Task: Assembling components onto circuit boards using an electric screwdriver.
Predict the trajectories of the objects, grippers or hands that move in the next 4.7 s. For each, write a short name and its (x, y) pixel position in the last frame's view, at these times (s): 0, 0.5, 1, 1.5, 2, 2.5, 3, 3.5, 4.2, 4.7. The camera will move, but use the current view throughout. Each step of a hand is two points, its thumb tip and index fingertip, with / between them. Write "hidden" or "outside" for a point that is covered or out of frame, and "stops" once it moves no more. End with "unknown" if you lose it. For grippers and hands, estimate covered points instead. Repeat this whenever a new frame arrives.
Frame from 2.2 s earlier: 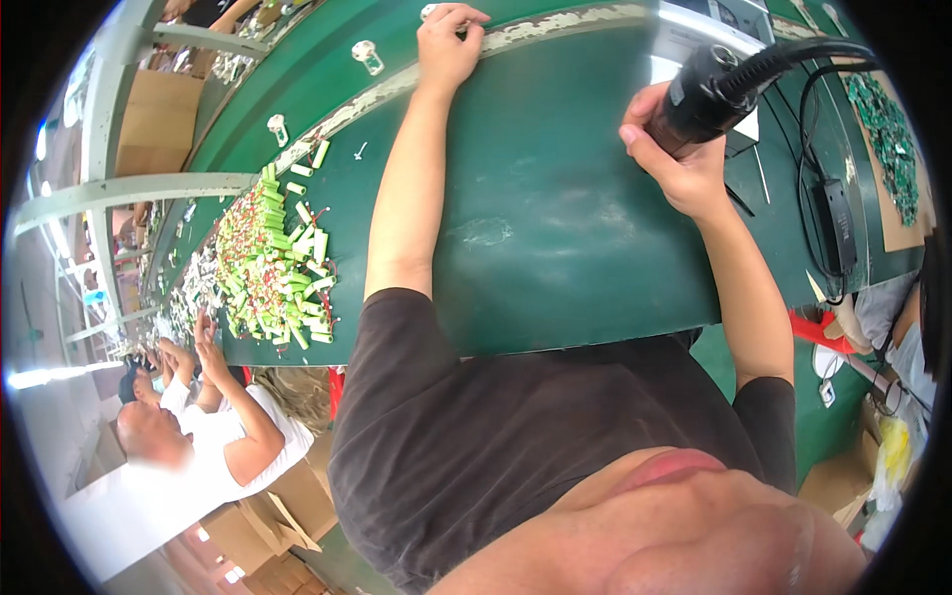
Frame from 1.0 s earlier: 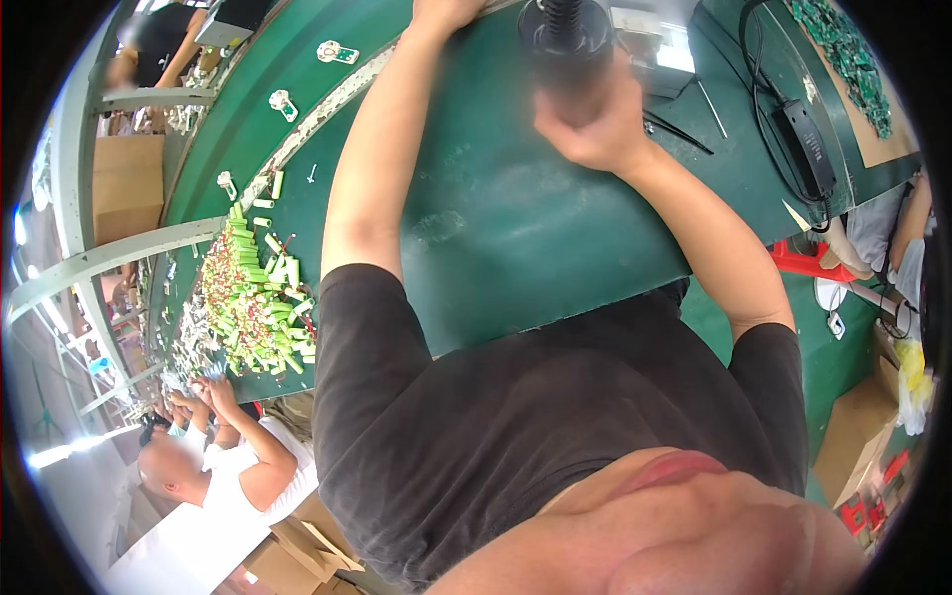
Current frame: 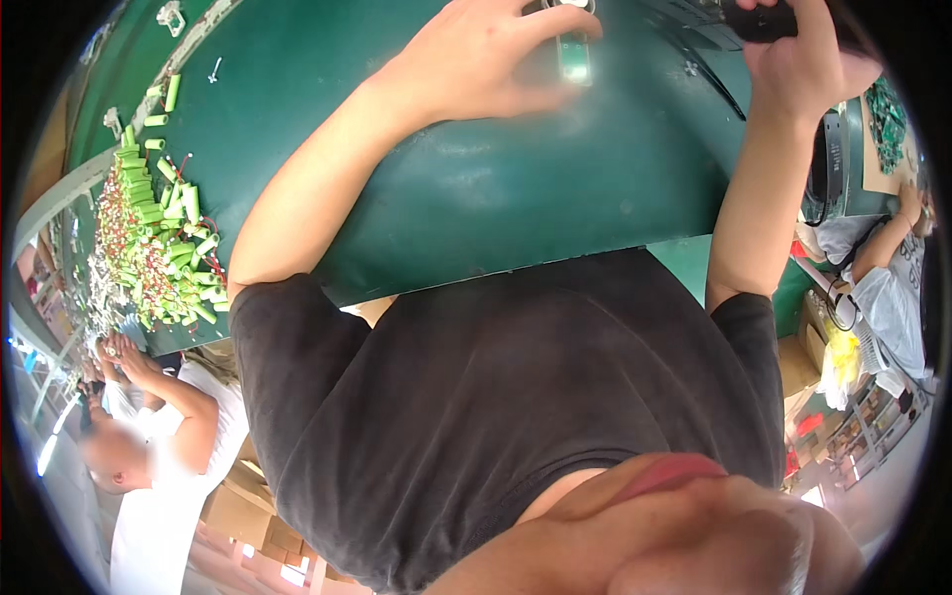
black electric screwdriver: (788, 21) (717, 33) (743, 26) (766, 21) (786, 17) outside hidden (784, 26) (695, 27) (710, 36)
clear plastic housing with circuit board: (573, 42) (576, 66) (563, 72) (570, 73) hidden hidden hidden hidden hidden hidden
clear plastic housing with circuit board: hidden hidden hidden hidden hidden hidden outside (596, 36) (588, 49) (594, 51)
left hand: (570, 82)/(596, 26) (566, 95)/(578, 60) (568, 102)/(585, 72) (565, 99)/(579, 74) (542, 9)/outside unknown

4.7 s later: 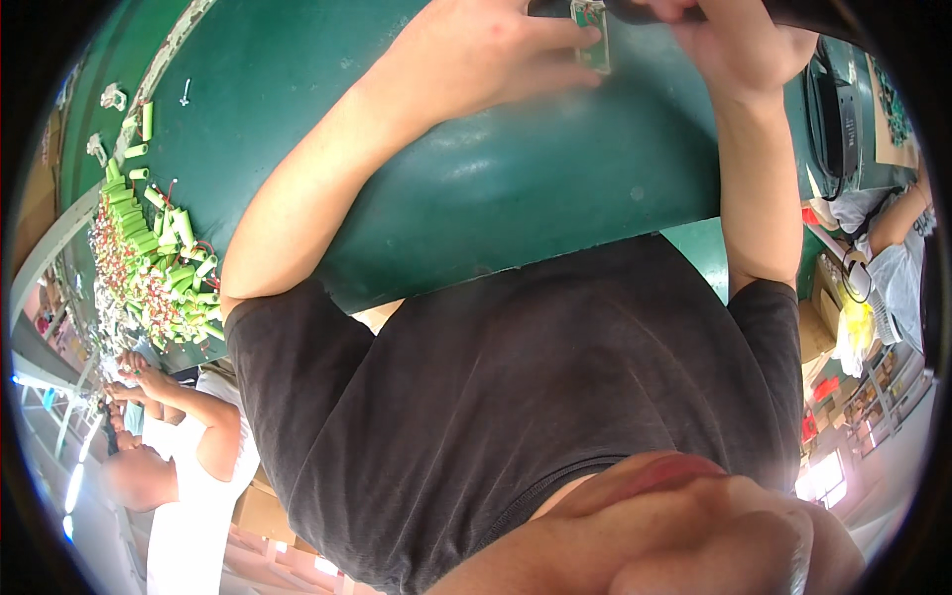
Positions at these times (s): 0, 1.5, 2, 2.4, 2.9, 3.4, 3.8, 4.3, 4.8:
black electric screwdriver: (729, 10) hidden hidden hidden (781, 6) outside outside outside hidden
clear plastic housing with circuit board: hidden hidden outside outside (585, 11) (583, 20) (579, 15) outside hidden

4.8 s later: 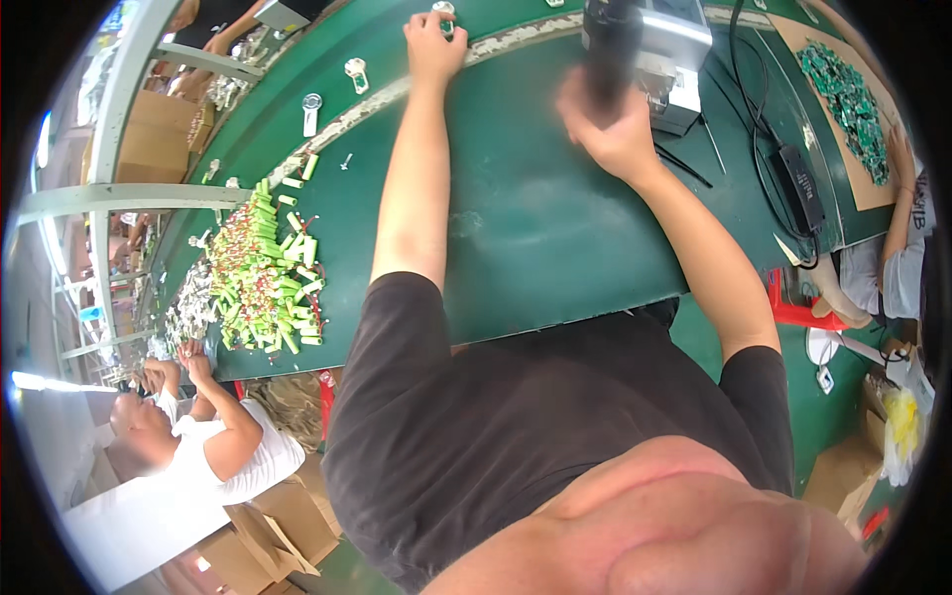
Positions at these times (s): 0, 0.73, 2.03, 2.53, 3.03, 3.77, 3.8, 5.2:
black electric screwdriver: (610, 52) (621, 83) hidden hidden hidden hidden hidden (628, 107)
clear plastic housing with circuit board: (443, 18) (420, 24) hidden hidden hidden hidden hidden hidden
clear plastic housing with circuit board: hidden hidden (589, 147) (603, 179) (593, 177) (579, 175) (591, 174) (585, 164)
left hand: (461, 27)/(452, 16) (458, 31)/(458, 25) (583, 159)/(580, 150) (585, 190)/(584, 171) unknown

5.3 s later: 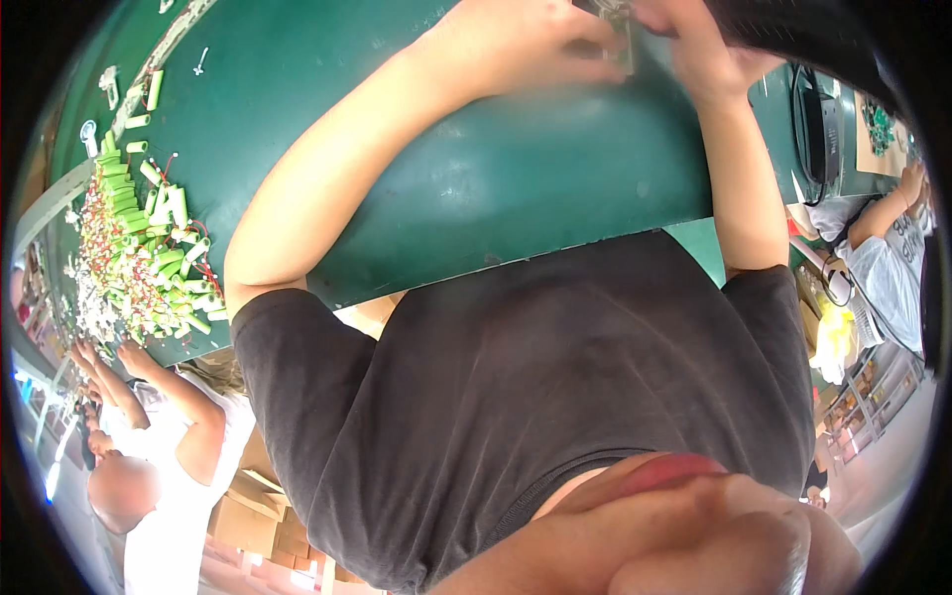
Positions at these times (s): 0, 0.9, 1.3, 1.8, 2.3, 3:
black electric screwdriver: (773, 27) outside outside (810, 29) (852, 57) hidden

